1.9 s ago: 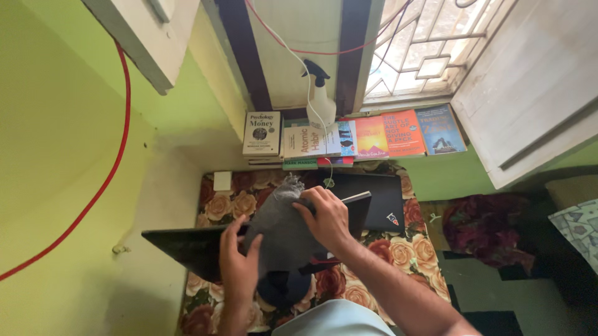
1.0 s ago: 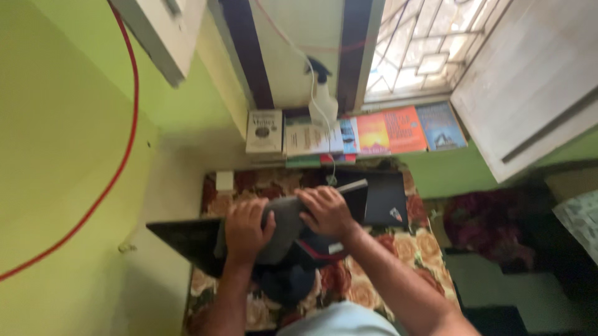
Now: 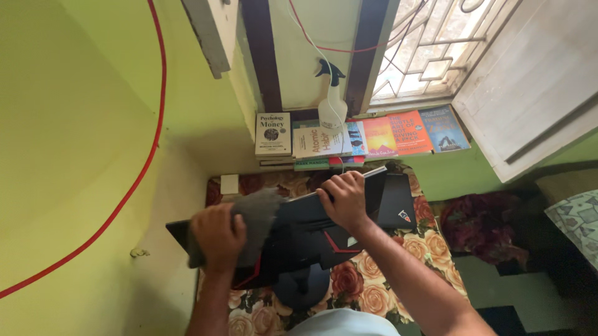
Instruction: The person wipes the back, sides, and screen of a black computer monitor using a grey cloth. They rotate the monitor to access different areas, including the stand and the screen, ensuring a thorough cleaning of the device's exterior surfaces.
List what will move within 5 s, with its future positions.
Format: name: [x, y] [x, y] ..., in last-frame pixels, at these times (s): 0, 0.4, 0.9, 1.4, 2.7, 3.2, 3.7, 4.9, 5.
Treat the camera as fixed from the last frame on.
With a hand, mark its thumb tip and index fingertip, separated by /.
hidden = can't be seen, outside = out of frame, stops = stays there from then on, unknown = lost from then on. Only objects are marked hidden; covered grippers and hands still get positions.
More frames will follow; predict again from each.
black Acer monitor: [285, 235] [291, 240] [275, 241] [280, 240] [302, 222] [294, 223] [301, 227] [292, 225] [299, 231]
grey cloth: [243, 226] [275, 223] [169, 225] [199, 241] [286, 220] [251, 246] [281, 196] [325, 193] [325, 210]
left hand: [238, 215]/[230, 205] [277, 209]/[267, 204] [141, 236]/[142, 233] [188, 244]/[186, 242] [295, 227]/[287, 215] [262, 249]/[242, 243] [302, 205]/[285, 188] [316, 195]/[306, 170] [304, 185]/[299, 165]
right hand: [318, 189]/[325, 190] [298, 198]/[304, 185] [292, 211]/[298, 203] [293, 206]/[301, 204] [309, 177]/[316, 178] [305, 177]/[310, 176] [308, 195]/[312, 187] [313, 214]/[315, 186] [306, 217]/[314, 185]

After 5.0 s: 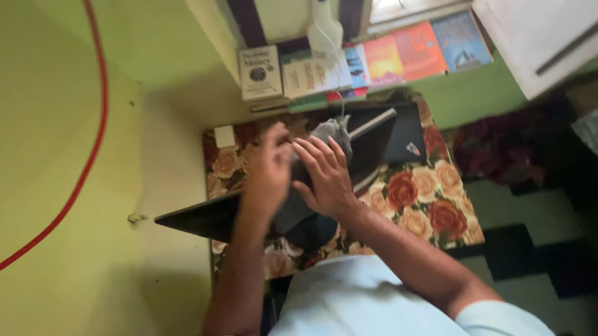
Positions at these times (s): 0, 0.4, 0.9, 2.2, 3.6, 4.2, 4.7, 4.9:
black Acer monitor: [285, 198] [290, 199] [301, 183] [296, 186] [290, 191] [284, 191] [285, 195] [286, 204]
grey cloth: [313, 173] [339, 136] [341, 168] [328, 193] [331, 196] [356, 166] [290, 162] [303, 135]
left hand: [287, 147]/[280, 124] [282, 175]/[274, 165] [284, 175]/[274, 150] [285, 186]/[271, 173] [272, 175]/[275, 171] [270, 183]/[271, 174] [273, 180]/[271, 177] [275, 184]/[258, 171]
right hand: [292, 182]/[298, 145] [334, 152]/[342, 124] [363, 150]/[349, 152] [340, 178]/[332, 176] [345, 198]/[343, 188] [383, 158]/[369, 150] [290, 184]/[288, 152] [298, 149]/[299, 117]

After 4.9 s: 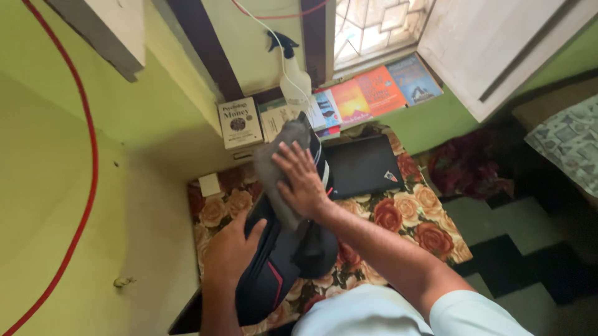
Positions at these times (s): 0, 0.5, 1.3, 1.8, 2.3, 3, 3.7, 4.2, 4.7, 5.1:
black Acer monitor: [276, 238] [281, 227] [285, 221] [283, 219] [270, 233] [271, 218] [261, 223] [262, 215] [254, 230] [262, 233]
grey cloth: [283, 170] [322, 157] [350, 193] [336, 189] [284, 187] [317, 176] [279, 209] [285, 164] [319, 181] [261, 228]
left hand: [263, 220]/[245, 210] [263, 225]/[248, 216] [263, 218]/[241, 192] [280, 218]/[260, 195] [254, 215]/[243, 200] [261, 210]/[248, 193] [241, 213]/[227, 201] [233, 209]/[217, 197] [175, 230]/[192, 209] [243, 228]/[243, 216]
right hand: [281, 184]/[277, 154] [320, 140]/[313, 131] [369, 184]/[388, 193] [345, 185]/[338, 175] [278, 211]/[280, 180] [319, 159]/[315, 154] [271, 250]/[277, 211] [281, 156]/[282, 147] [311, 155]/[308, 148] [264, 252]/[257, 228]

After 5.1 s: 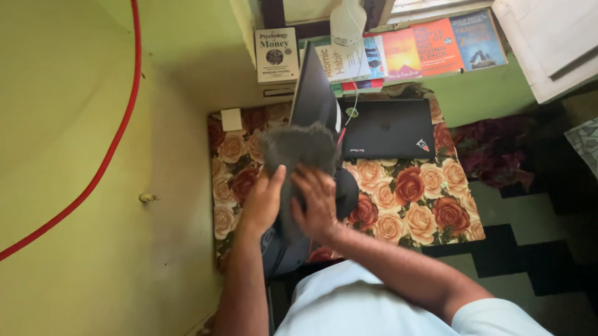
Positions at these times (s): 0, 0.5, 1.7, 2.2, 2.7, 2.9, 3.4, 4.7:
black Acer monitor: [299, 177] [290, 182] [311, 181] [323, 173] [321, 177] [324, 176] [308, 191] [300, 164]
grey cloth: [299, 173] [301, 138] [312, 146] [303, 142] [337, 112] [323, 134] [351, 86] [347, 152]
left hand: [283, 168]/[281, 157] [260, 166]/[270, 157] [289, 167]/[288, 163] [312, 172]/[289, 167] [304, 150]/[293, 147] [300, 152]/[286, 164] [304, 153]/[293, 151] [276, 179]/[254, 172]
right hand: [297, 196]/[297, 172] [295, 156]/[307, 130] [309, 181]/[313, 146] [307, 159]/[296, 137] [331, 125]/[328, 107] [311, 158]/[306, 134] [351, 94]/[349, 75] [345, 121]/[341, 128]

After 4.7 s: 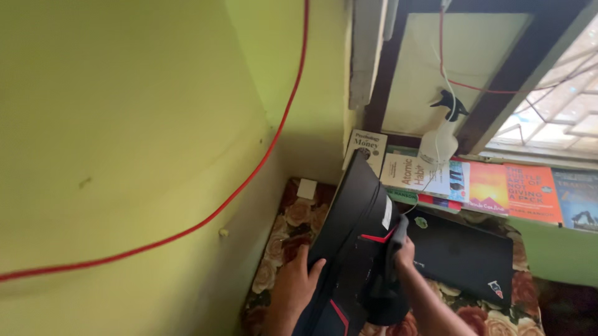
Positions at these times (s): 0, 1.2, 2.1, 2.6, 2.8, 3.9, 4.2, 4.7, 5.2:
black Acer monitor: [348, 252] [383, 289] [375, 274] [336, 264] [327, 259] [328, 256] [335, 256] [338, 264] [339, 256]
grey cloth: [392, 252] [521, 262] [366, 234] [352, 201] [327, 251] [350, 312] [329, 265] [319, 214] [354, 313]
left hand: [321, 259]/[303, 244] [363, 292]/[345, 277] [355, 262]/[348, 256] [320, 237]/[311, 229] [306, 240]/[299, 230] [300, 261]/[283, 246] [308, 255]/[295, 240] [319, 252]/[301, 239] [320, 253]/[307, 239]
right hand: [398, 221]/[392, 225] [481, 270]/[484, 257] [376, 263]/[375, 252] [352, 217]/[357, 195] [328, 287]/[327, 258] outside/[358, 328] [339, 306]/[330, 274] [323, 228]/[320, 206] outside/[363, 328]

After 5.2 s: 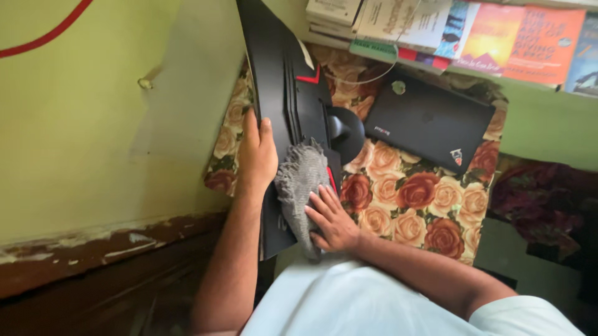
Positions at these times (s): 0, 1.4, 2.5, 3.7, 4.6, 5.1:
black Acer monitor: [292, 126] [284, 144] [281, 134] [292, 136] [290, 128] [294, 125]
grey cloth: [304, 189] [241, 52] [328, 183] [281, 40] [335, 201] [323, 137]
left hand: [266, 118]/[256, 101] [269, 176]/[251, 156] [267, 169]/[247, 152] [286, 176]/[264, 160] [271, 138]/[254, 120] [277, 125]/[262, 105]
right hand: [315, 232]/[309, 203] [249, 94]/[249, 49] [321, 219]/[328, 186] [283, 45]/[287, 21] [334, 205]/[340, 196] [307, 168]/[323, 145]

